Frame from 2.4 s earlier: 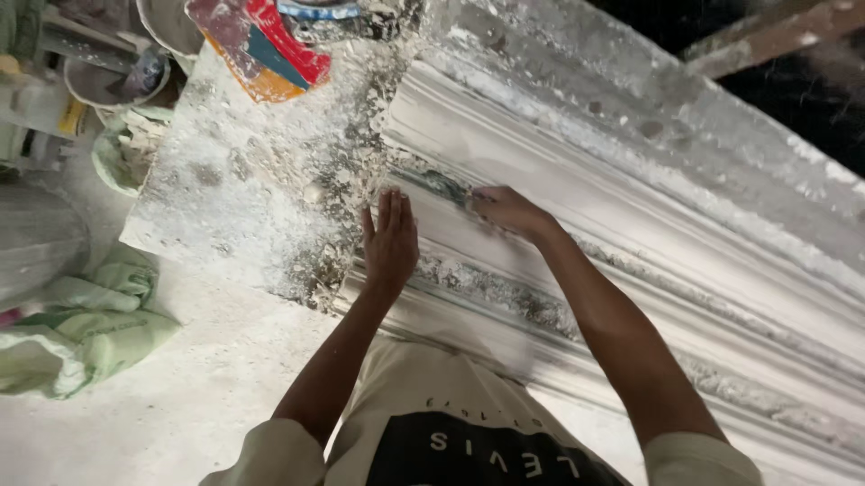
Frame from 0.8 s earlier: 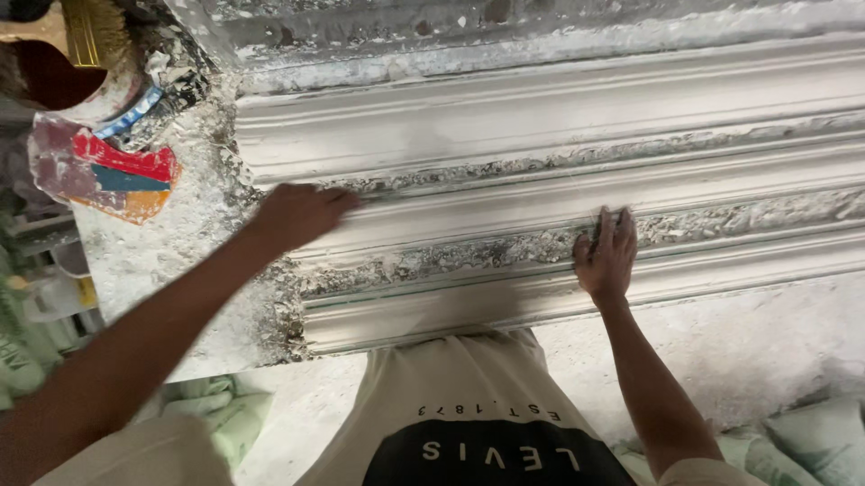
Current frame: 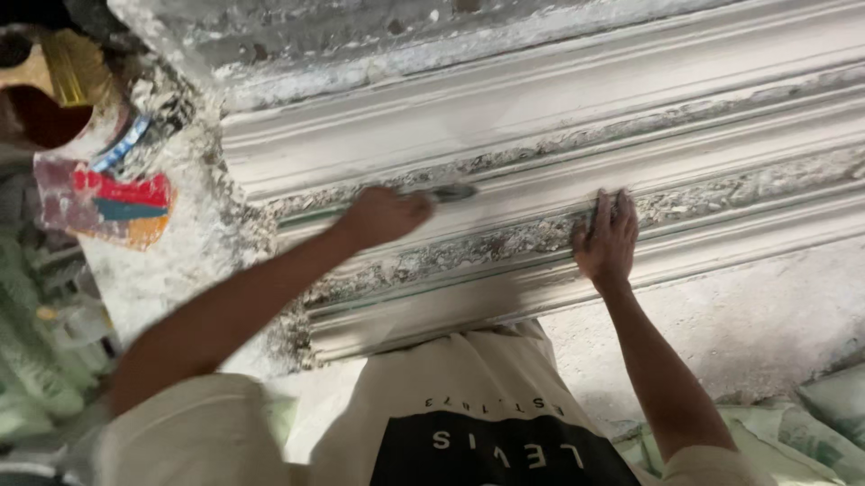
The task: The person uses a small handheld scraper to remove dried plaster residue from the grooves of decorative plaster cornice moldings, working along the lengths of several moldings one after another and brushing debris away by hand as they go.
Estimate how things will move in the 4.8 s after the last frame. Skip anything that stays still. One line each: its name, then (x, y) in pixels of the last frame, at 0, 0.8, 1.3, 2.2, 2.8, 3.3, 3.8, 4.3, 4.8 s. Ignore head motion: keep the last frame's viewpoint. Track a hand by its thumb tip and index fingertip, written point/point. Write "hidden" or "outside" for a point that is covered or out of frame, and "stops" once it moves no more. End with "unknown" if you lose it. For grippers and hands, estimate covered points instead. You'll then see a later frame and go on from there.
small metal hand scraper: (443, 194) (478, 189) (422, 198) (461, 187) (473, 180) (486, 176) (488, 176) (500, 158) (533, 152)
left hand: (398, 214)/(417, 202) (447, 203)/(460, 191) (423, 208)/(432, 192) (448, 198)/(454, 186) (464, 187)/(474, 176) (473, 185)/(481, 174) (491, 183)/(497, 171) (485, 168)/(493, 159) (505, 164)/(506, 151)
right hand: (583, 223)/(605, 190) (587, 227)/(609, 193) (579, 238)/(603, 203) (573, 237)/(599, 203) (574, 233)/(602, 199) (573, 233)/(599, 199) (568, 232)/(596, 202) (583, 225)/(604, 196) (668, 204)/(692, 176)

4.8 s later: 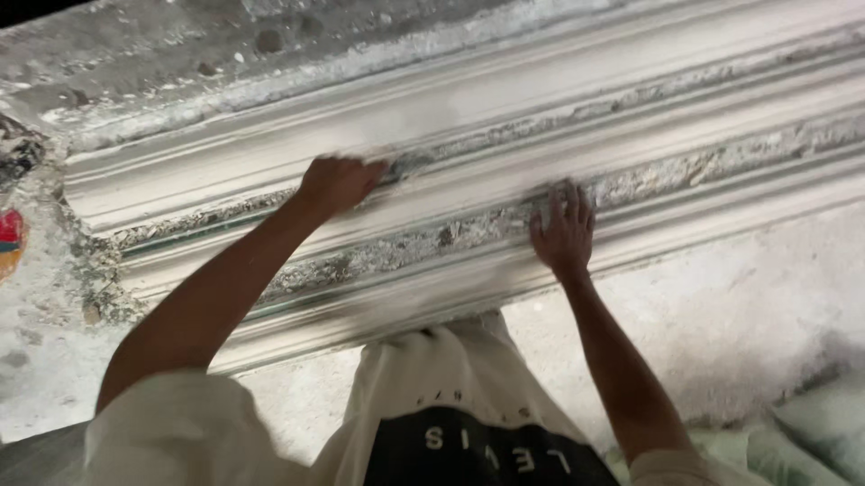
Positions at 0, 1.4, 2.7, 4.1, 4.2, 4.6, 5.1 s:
small metal hand scraper: (393, 171) (536, 153) (510, 158) (397, 167) (363, 177) (344, 178) (335, 187)
left hand: (363, 184)/(368, 172) (512, 161)/(508, 164) (483, 176)/(483, 170) (393, 175)/(389, 165) (360, 186)/(354, 174) (337, 181)/(334, 170) (336, 188)/(339, 181)
right hand: (535, 215)/(554, 186) (550, 220)/(565, 192) (532, 218)/(550, 191) (671, 176)/(687, 149) stops

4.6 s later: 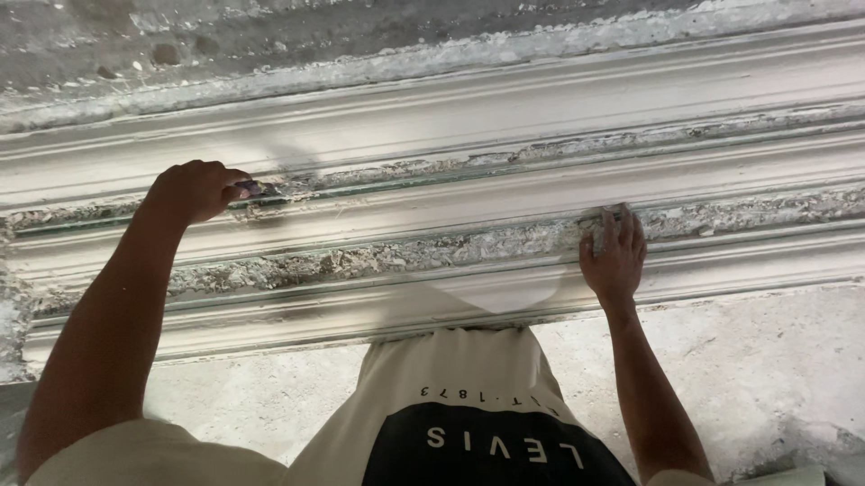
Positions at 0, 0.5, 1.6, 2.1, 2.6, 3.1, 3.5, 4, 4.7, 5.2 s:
small metal hand scraper: (257, 189) (244, 197) (473, 168) (574, 160) (531, 181) (474, 185) (661, 164) (444, 177) (700, 142) (609, 174)
left hand: (246, 192)/(250, 181) (243, 199)/(253, 192) (455, 185)/(469, 170) (549, 171)/(569, 167) (499, 196)/(520, 185) (432, 192)/(456, 181) (630, 174)/(627, 171) (428, 188)/(429, 177) (687, 157)/(687, 155) (592, 196)/(588, 180)
right hand: (590, 236)/(607, 210) (588, 235)/(606, 209) (584, 237)/(604, 214) (587, 241)/(605, 218) (582, 243)/(601, 216) (582, 242)/(600, 217) (589, 242)/(606, 218) (590, 240)/(605, 218) (647, 245)/(649, 229) (733, 227)/(754, 203)

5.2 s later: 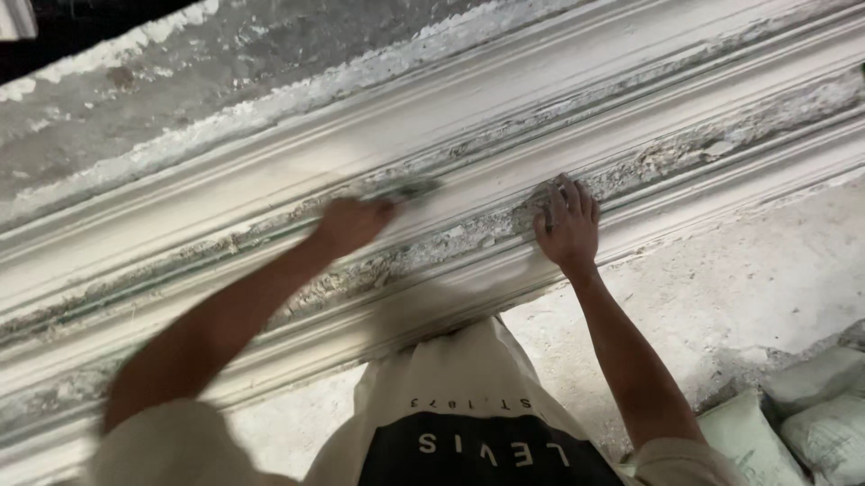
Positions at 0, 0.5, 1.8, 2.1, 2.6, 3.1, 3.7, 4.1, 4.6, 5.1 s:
small metal hand scraper: (408, 192) (367, 194) (403, 234) (365, 329) (395, 330) (393, 356) (400, 356) (441, 291) (438, 163) (532, 128)
left hand: (393, 218)/(394, 201) (360, 204)/(368, 194) (425, 269)/(397, 256) (394, 346)/(388, 334) (403, 326)/(409, 326) (392, 358)/(416, 353) (408, 374)/(407, 364) (434, 327)/(426, 310) (425, 185)/(415, 159) (514, 141)/(521, 138)
right hand: (540, 213)/(552, 185) (554, 210)/(560, 181) (466, 189)/(459, 181) (437, 250)/(423, 247) (441, 266)/(419, 256) (451, 260)/(428, 248) (450, 264)/(432, 252) (515, 215)/(509, 191) (642, 157)/(658, 121) (655, 159)/(670, 130)

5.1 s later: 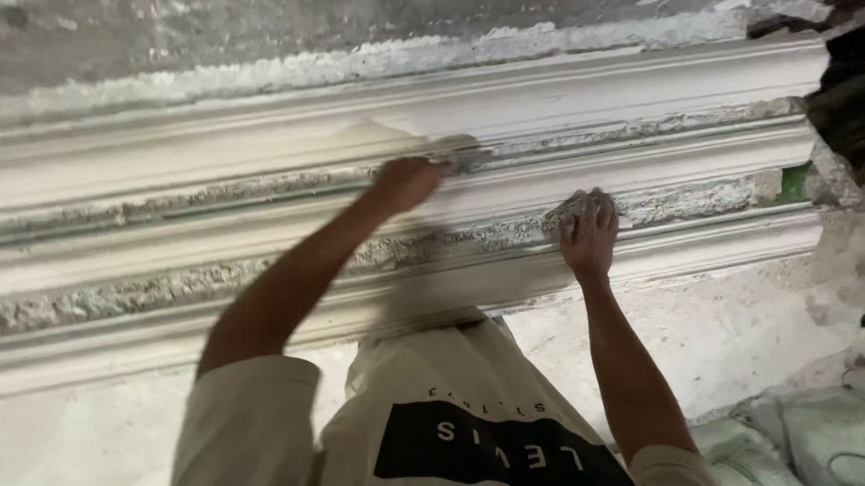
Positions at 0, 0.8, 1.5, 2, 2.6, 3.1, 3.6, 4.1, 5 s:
small metal hand scraper: (457, 165) (462, 168) (442, 185) (555, 169) (435, 174) (439, 172) (528, 159) (585, 151) (418, 279)
left hand: (437, 173)/(445, 171) (449, 179)/(435, 192) (396, 198)/(413, 181) (523, 185)/(519, 186) (423, 186)/(415, 182) (436, 183)/(432, 171) (513, 176)/(509, 174) (567, 162)/(564, 153) (435, 306)/(424, 294)
right hand: (570, 217)/(587, 194) (570, 222)/(589, 198) (567, 220)/(588, 198) (565, 224)/(587, 200) (562, 224)/(587, 201) (561, 223)/(587, 199) (563, 222)/(584, 200) (545, 230)/(571, 201) (469, 230)/(461, 223)

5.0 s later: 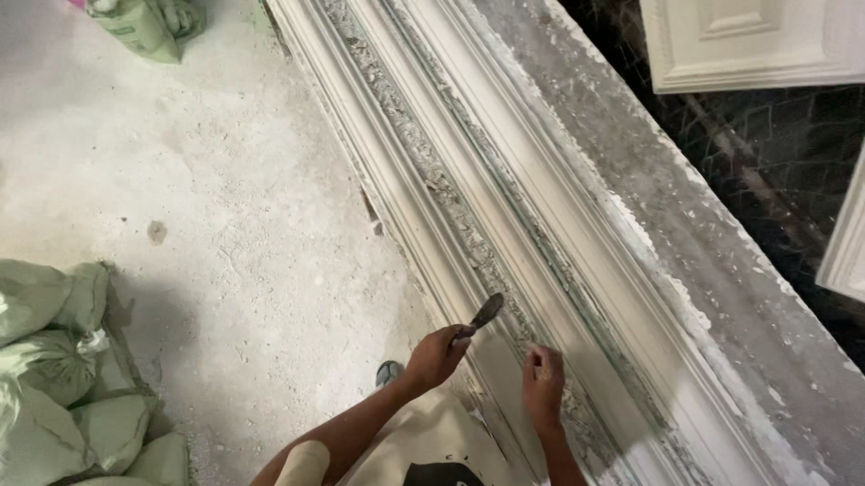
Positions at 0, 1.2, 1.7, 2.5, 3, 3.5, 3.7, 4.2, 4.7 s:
small metal hand scraper: (481, 317) (538, 360) (582, 366) (605, 403) (606, 421) (623, 419) (637, 426) (640, 433) (660, 460)
left hand: (465, 339)/(468, 328) (513, 380)/(515, 363) (546, 343)/(566, 347) (596, 403)/(610, 402) (598, 391)/(599, 411) (613, 422)/(613, 411) (618, 417)/(630, 413) (623, 424)/(630, 434) (643, 436)/(652, 443)
right hand: (530, 352)/(532, 343) outside outside outside outside outside outside outside outside

